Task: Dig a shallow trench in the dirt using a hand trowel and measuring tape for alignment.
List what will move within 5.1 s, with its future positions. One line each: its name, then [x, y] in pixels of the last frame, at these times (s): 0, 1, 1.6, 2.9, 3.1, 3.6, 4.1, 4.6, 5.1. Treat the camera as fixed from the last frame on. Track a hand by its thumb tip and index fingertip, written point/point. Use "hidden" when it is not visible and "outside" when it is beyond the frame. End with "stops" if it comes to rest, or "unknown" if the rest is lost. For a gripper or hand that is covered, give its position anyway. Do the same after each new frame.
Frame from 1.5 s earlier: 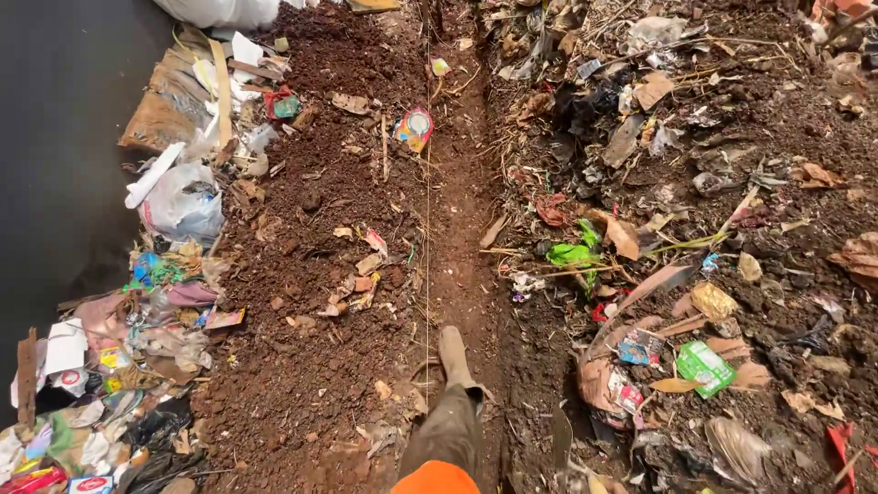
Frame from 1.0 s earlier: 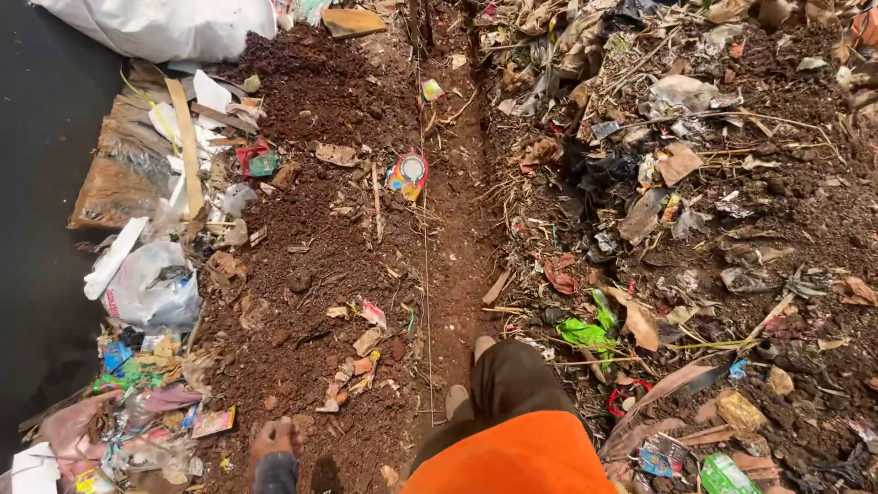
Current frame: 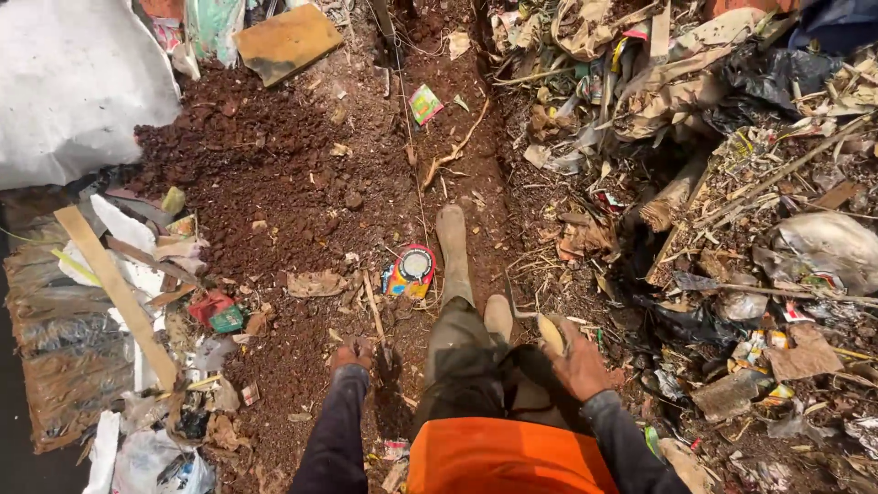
hand trowel with wooden handle: [528, 313] [431, 175] [419, 174] [422, 202] [424, 219] [434, 221] [455, 238] [450, 226] [463, 198]
left hand: [369, 342]/[366, 347] [399, 174]/[406, 167] [400, 180]/[402, 173] [405, 193]/[401, 187] [425, 256]/[418, 252] [452, 280]/[446, 271] [461, 326]/[456, 322] stops
right hand: [545, 343]/[555, 315] [444, 192]/[455, 195] [433, 193]/[442, 200] [431, 221]/[440, 215] [435, 225]/[438, 213] [451, 232]/[452, 219] [465, 249]/[467, 237] [459, 238]/[459, 226] [473, 218]/[477, 204]

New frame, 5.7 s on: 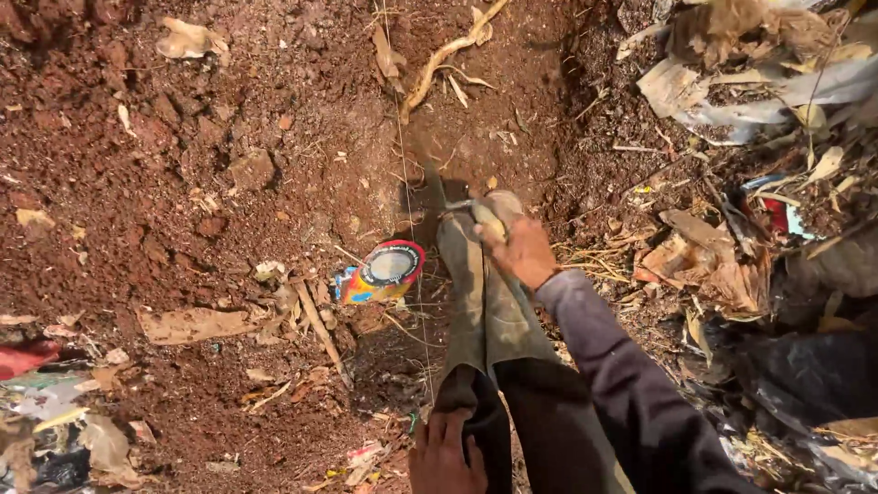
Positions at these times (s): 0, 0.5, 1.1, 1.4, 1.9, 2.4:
hand trowel with wooden handle: [447, 202] [436, 210] [433, 196] [541, 140] [503, 175] [515, 167]
left hand: [469, 447]/[463, 414] [467, 445]/[460, 414] [463, 458]/[456, 430] [464, 449]/[458, 423] [462, 442]/[457, 413] [466, 434]/[458, 412]
right hand: [482, 228]/[487, 200] [468, 237]/[469, 227] [479, 230]/[480, 225] [524, 208]/[533, 208] [516, 221]/[524, 222] [506, 211]/[510, 207]

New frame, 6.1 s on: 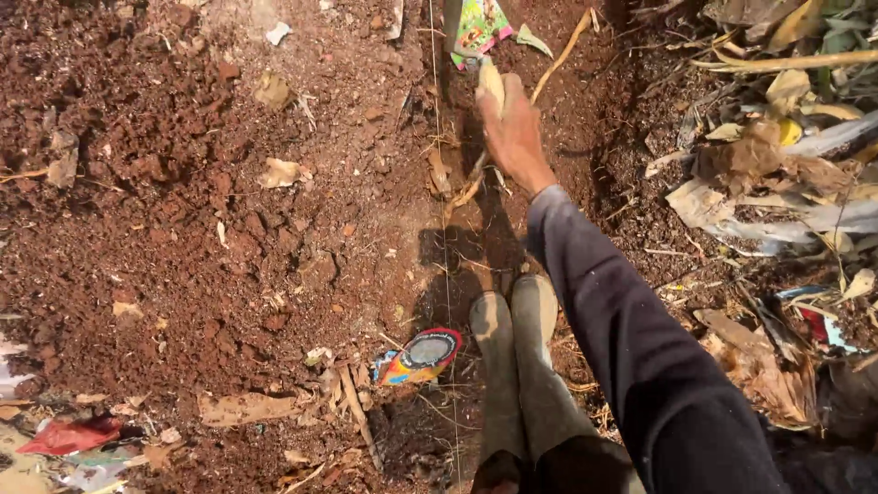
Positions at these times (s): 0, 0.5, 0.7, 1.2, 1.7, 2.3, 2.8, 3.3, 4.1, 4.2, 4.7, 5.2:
hand trowel with wooden handle: [464, 48] [455, 84] [435, 149] [433, 202] [436, 237] [448, 308] [453, 349] [449, 332] [468, 366] [473, 389] [476, 399] [497, 366]
red and yellow food wrapper: [418, 357] [418, 357] [418, 357] [418, 357] [418, 357] [418, 357] [418, 357] [418, 357] [402, 361] [401, 365] [419, 353] [257, 438]
right hand: [483, 95]/[495, 96] [495, 137]/[505, 147] [470, 196]/[474, 204] [477, 258]/[469, 247] [475, 314]/[475, 278] [474, 354]/[477, 324] [486, 377]/[476, 351] [482, 376]/[472, 346] [491, 384]/[499, 382] [501, 408]/[506, 407] [482, 419]/[473, 401] [508, 404]/[513, 399]

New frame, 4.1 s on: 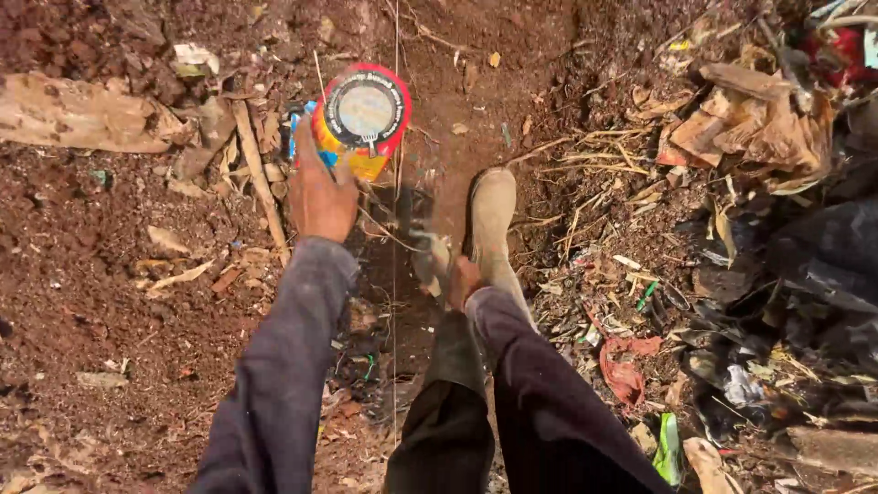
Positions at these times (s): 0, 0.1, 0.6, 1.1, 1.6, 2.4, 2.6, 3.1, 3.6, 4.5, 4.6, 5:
hand trowel with wooden handle: [428, 244] [432, 274] [440, 262] [465, 231] [462, 246] [478, 231] [449, 233] [408, 350] [457, 289] [460, 264] [463, 266] [472, 263]
red and yellow food wrapper: [359, 119] [358, 134] [383, 118] [94, 116] hidden hidden hidden hidden hidden hidden hidden hidden
left hand: [343, 176]/[299, 125] [342, 163]/[294, 103] [344, 128]/[334, 110] [68, 220]/[91, 210] [394, 247]/[389, 238] [360, 246]/[359, 243] [324, 266]/[325, 255] [326, 289]/[322, 289] [370, 261]/[368, 254] [385, 208]/[381, 165] [384, 188]/[376, 148] [353, 200]/[348, 219]
right hand: [454, 265]/[462, 263] [463, 294]/[468, 294] [446, 285]/[437, 264] [476, 272]/[481, 270] [482, 312]/[493, 286] [480, 284]/[470, 301] [457, 292]/[467, 298] [424, 398]/[440, 390] [470, 351]/[470, 350] [474, 316]/[468, 326] [476, 316]/[469, 322] [482, 309]/[472, 316]

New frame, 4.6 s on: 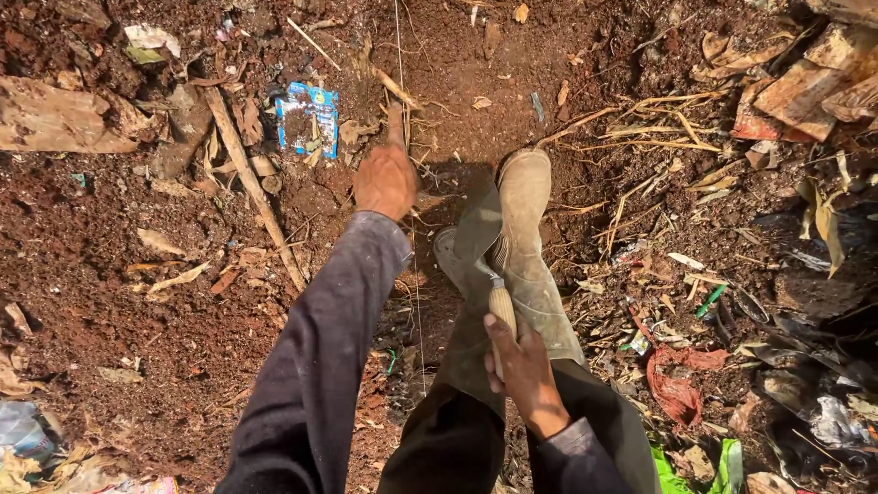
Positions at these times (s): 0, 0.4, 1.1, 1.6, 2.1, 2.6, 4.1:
hand trowel with wooden handle: [480, 254] [492, 251] [464, 245] [383, 158] [513, 204] [497, 215] [528, 229]
thin curved root piece: hidden hidden [343, 146] [277, 97] outside stops
left hand: [397, 159]/[387, 112] [365, 173]/[361, 194] [329, 156]/[330, 142] [268, 79]/[274, 88] [367, 206]/[358, 213] [385, 171]/[386, 138] [388, 158]/[385, 113]
right hand: [491, 315]/[486, 318] [499, 308]/[491, 311] [471, 315]/[471, 311] [383, 242]/[398, 232] [454, 291]/[459, 288] [451, 299]/[454, 295] [492, 318]/[488, 322]

